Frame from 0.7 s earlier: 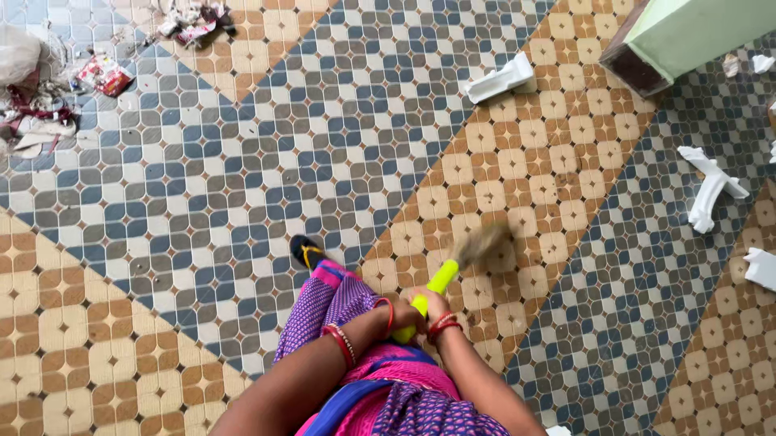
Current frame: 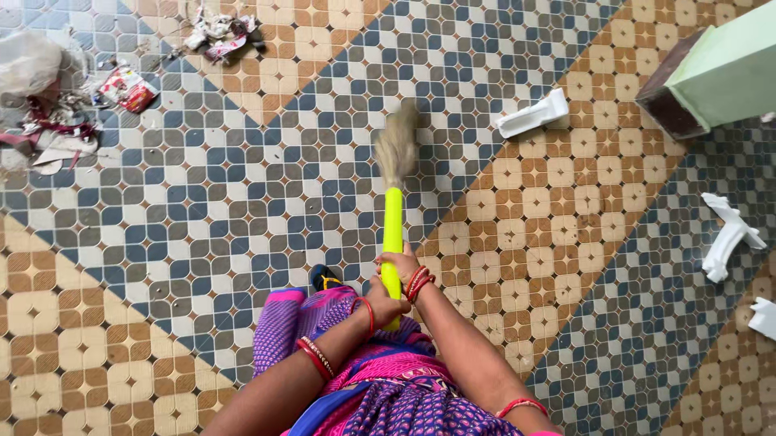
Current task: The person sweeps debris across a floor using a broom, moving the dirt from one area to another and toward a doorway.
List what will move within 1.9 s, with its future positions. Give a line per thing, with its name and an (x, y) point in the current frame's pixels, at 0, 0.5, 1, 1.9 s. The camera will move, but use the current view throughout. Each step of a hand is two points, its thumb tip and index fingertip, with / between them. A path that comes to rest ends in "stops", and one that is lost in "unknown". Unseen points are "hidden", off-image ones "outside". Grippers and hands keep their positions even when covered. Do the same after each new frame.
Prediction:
broom with neon yellow handle: (394, 200) (464, 226) (471, 209) (603, 175)
left hand: (408, 305)/(381, 285) (426, 314)/(419, 294) (459, 273)/(455, 264) (573, 221)/(565, 216)
right hand: (381, 256)/(391, 248) (421, 263)/(431, 260) (441, 232)/(442, 235) (565, 187)/(563, 192)

